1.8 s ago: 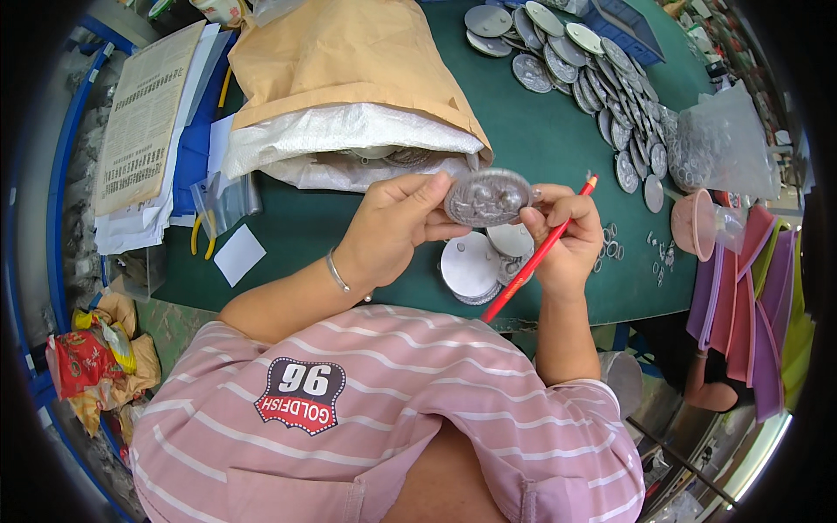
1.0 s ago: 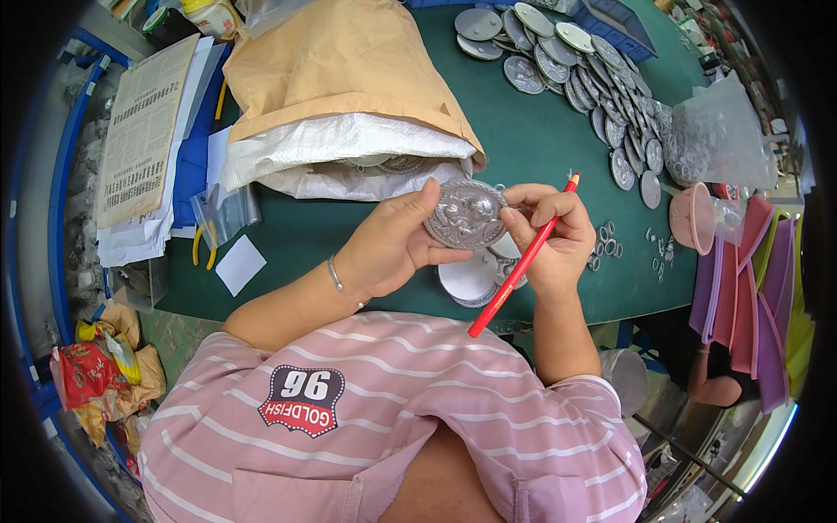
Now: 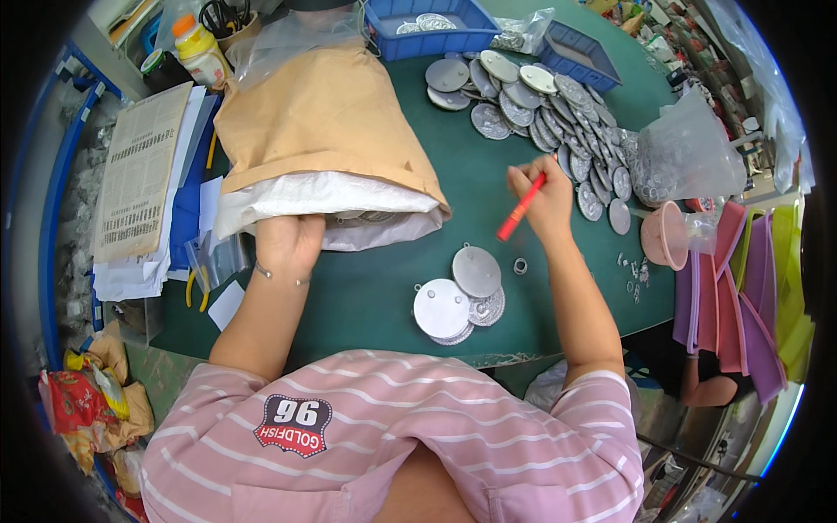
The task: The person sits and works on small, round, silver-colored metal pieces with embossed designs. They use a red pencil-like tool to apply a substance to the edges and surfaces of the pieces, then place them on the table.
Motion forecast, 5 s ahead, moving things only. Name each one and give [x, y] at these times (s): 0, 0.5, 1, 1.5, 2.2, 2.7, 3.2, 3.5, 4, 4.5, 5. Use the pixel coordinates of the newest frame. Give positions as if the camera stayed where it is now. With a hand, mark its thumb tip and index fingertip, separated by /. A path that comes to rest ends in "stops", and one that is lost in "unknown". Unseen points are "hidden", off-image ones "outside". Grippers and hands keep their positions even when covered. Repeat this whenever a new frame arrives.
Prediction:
red pencil: [522, 207] [479, 140] [539, 200] [509, 308] [511, 306] [478, 304] [499, 295] [518, 291] [480, 305] [508, 299] [497, 298]
round silver embossed medallion: [490, 122] [480, 115] [494, 153] [436, 263] [451, 260] [437, 272] [434, 265] [432, 265] [432, 274] [449, 262] [450, 256]
left hand: [290, 173]/[296, 155] [380, 236]/[384, 223] [404, 232]/[439, 255] [430, 266]/[426, 234] [427, 277]/[430, 254] [425, 270]/[429, 258] [439, 281]/[438, 251] [429, 268]/[434, 255] [422, 278]/[429, 259] [417, 268]/[421, 255] [405, 242]/[425, 234]
right hand: [511, 169]/[529, 181] [480, 130]/[489, 121] [522, 160]/[539, 171] [476, 271]/[510, 267] [483, 266]/[515, 269] [450, 277]/[487, 280] [471, 255]/[503, 258] [477, 249]/[503, 249] [448, 275]/[485, 276] [481, 264]/[514, 261] [475, 260]/[506, 269]

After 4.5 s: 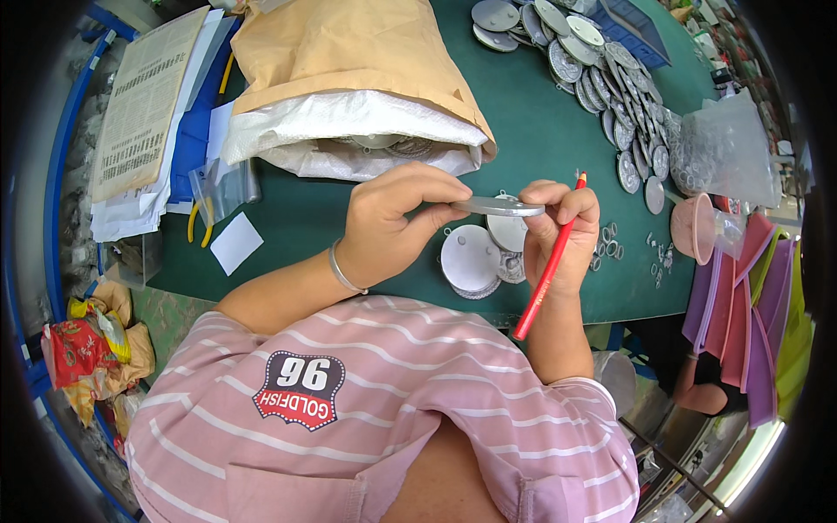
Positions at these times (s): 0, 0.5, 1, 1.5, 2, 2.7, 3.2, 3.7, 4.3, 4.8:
red pencil: [551, 259] [538, 256] [549, 248] [538, 260] [546, 263] [569, 247] [555, 276] [622, 193] [545, 268] [527, 270]
round silver embossed medallion: [498, 207] [498, 200] [470, 195] [471, 212] [483, 216] [480, 209] [527, 224] [521, 237] stops
round silver embossed medallion: [626, 173] [626, 173] [626, 173] [626, 173] [626, 173] [626, 173] [626, 173] [626, 170] [508, 178] [480, 211]
left hand: [455, 209]/[463, 194] [445, 178]/[466, 173] [414, 134]/[483, 157] [440, 161]/[488, 189] [465, 195]/[490, 205] [460, 205]/[463, 156] [480, 240]/[502, 203] [488, 244]/[502, 223] [518, 185]/[532, 172] [472, 227]/[481, 203]
right hand: [528, 215]/[562, 218] [520, 210]/[552, 225] [535, 190]/[552, 201] [506, 214]/[540, 219] [516, 212]/[545, 222] [531, 203]/[546, 209] [537, 249]/[555, 256] [617, 181]/[637, 185] [546, 198]/[569, 222] [500, 226]/[540, 240]

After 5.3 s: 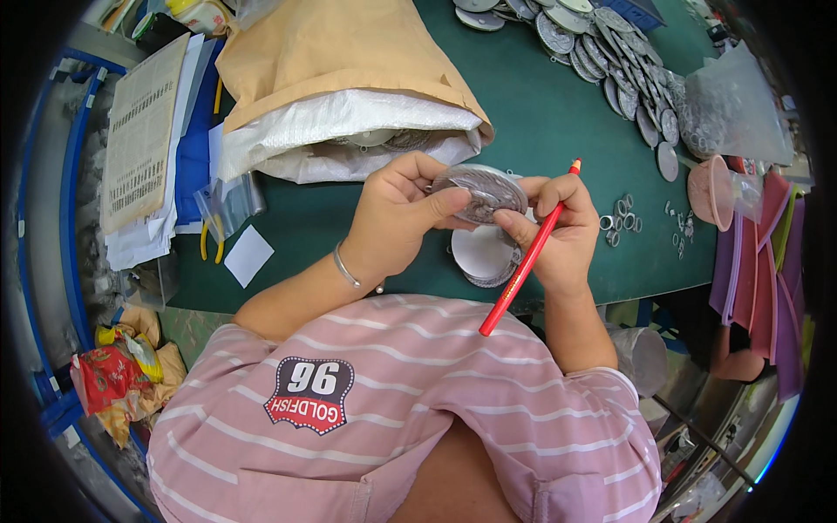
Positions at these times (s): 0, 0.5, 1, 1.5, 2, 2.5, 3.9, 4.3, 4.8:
red pencil: [531, 251] [532, 258] [535, 252] [526, 255] [596, 248] [571, 284] [598, 230] [574, 209] [570, 219]
round silver embossed medallion: [479, 195] [480, 205] [476, 193] [475, 207] [466, 191] [464, 191] [458, 193] [474, 185] [494, 178]
left hand: [464, 198]/[463, 183] [436, 156]/[486, 195] [460, 205]/[459, 176] [460, 206]/[469, 192] [456, 205]/[463, 195] [454, 208]/[462, 203] [445, 205]/[423, 217] [455, 197]/[443, 175] [477, 213]/[473, 161]
right hand: [501, 213]/[544, 210] [501, 216]/[542, 226] [508, 213]/[548, 209] [492, 216]/[536, 223] [601, 227]/[564, 180] [534, 241]/[534, 235] [589, 176]/[558, 167] [515, 175]/[527, 171] [525, 180]/[534, 180]

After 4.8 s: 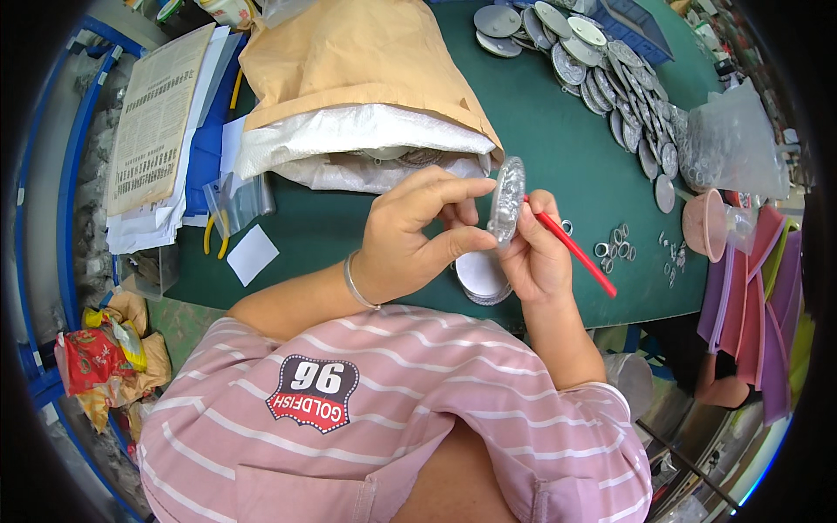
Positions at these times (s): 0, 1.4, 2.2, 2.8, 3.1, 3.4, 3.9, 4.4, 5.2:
red pencil: [570, 245] [597, 178] [592, 216] [550, 285] [546, 281] [575, 268] [561, 285] [541, 285] [567, 284]
round silver embossed medallion: [568, 65] [568, 65] [540, 145] [487, 219] [488, 225] [476, 207] [492, 205] [476, 218] [499, 217]
left hand: [486, 234]/[486, 185] [333, 109]/[331, 91] [456, 156]/[497, 198] [483, 232]/[480, 204] [470, 240]/[478, 214] [455, 219]/[455, 209] [456, 226]/[464, 164] [466, 224]/[476, 209] [470, 223]/[470, 201]
right hand: [531, 206]/[539, 206] [585, 138]/[597, 142] [571, 159]/[593, 176] [516, 237]/[552, 243] [514, 232]/[549, 239] [547, 207]/[560, 219] [525, 223]/[557, 241] [509, 229]/[542, 248] [528, 229]/[567, 242]

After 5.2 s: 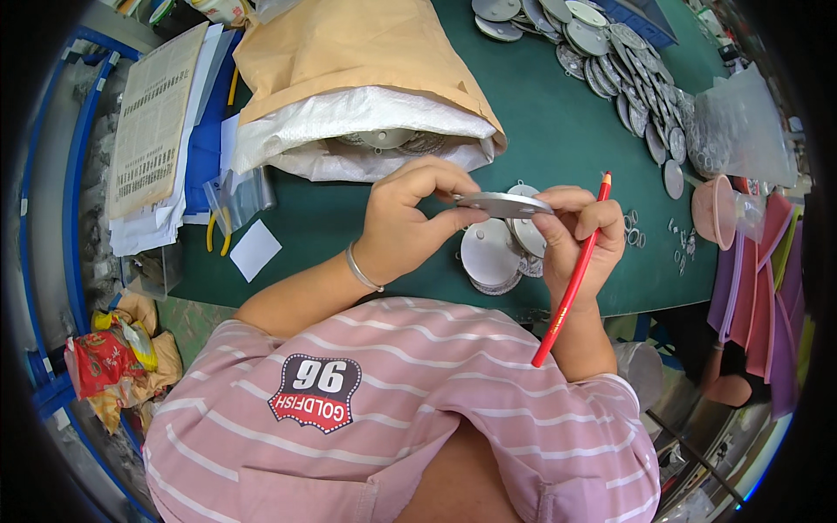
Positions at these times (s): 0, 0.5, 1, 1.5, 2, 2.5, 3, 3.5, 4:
red pencil: [575, 273] [560, 257] [588, 226] [615, 234] [597, 242] [590, 248] [599, 249] [602, 213] [572, 268]
round silver embossed medallion: [504, 204] [494, 201] [493, 213] [493, 228] [486, 234] [483, 235] [482, 231] [497, 197] [501, 179]
left hand: [473, 211]/[473, 189] [474, 213]/[471, 193] [478, 212]/[466, 196] [478, 209]/[478, 195] [479, 216]/[481, 202] [482, 218]/[484, 205] [479, 214]/[480, 202] [465, 200]/[476, 172] [443, 158]/[481, 194]
right hand: [534, 216]/[575, 229] [526, 209]/[554, 210] [540, 175]/[524, 197] [591, 173]/[561, 159] [525, 188]/[538, 207] [517, 191]/[529, 213] [535, 189]/[541, 207] [541, 176]/[543, 188] [523, 209]/[548, 223]

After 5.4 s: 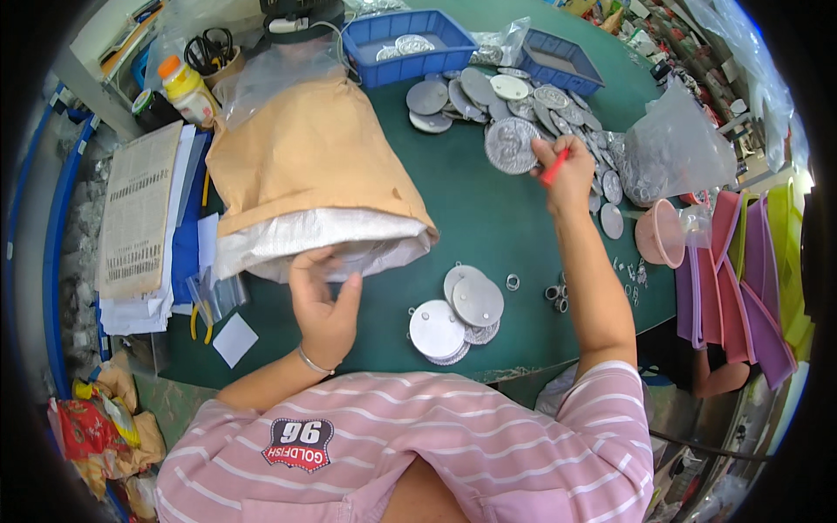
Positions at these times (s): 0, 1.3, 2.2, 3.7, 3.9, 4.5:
red pencil: [556, 166] [499, 336] [466, 340] [504, 344] [517, 359] [512, 356]
round silver embossed medallion: [513, 145] [416, 291] [408, 299] stops
left hand: [361, 272]/[337, 237] [416, 289]/[419, 263] [414, 303]/[403, 288] [411, 302]/[406, 293] [407, 303]/[406, 300] [408, 308]/[409, 306]
right hand: [537, 140]/[552, 152] [463, 290]/[492, 285] [440, 303]/[478, 302] [491, 284]/[486, 276] [502, 324]/[494, 294] [462, 314]/[468, 318]

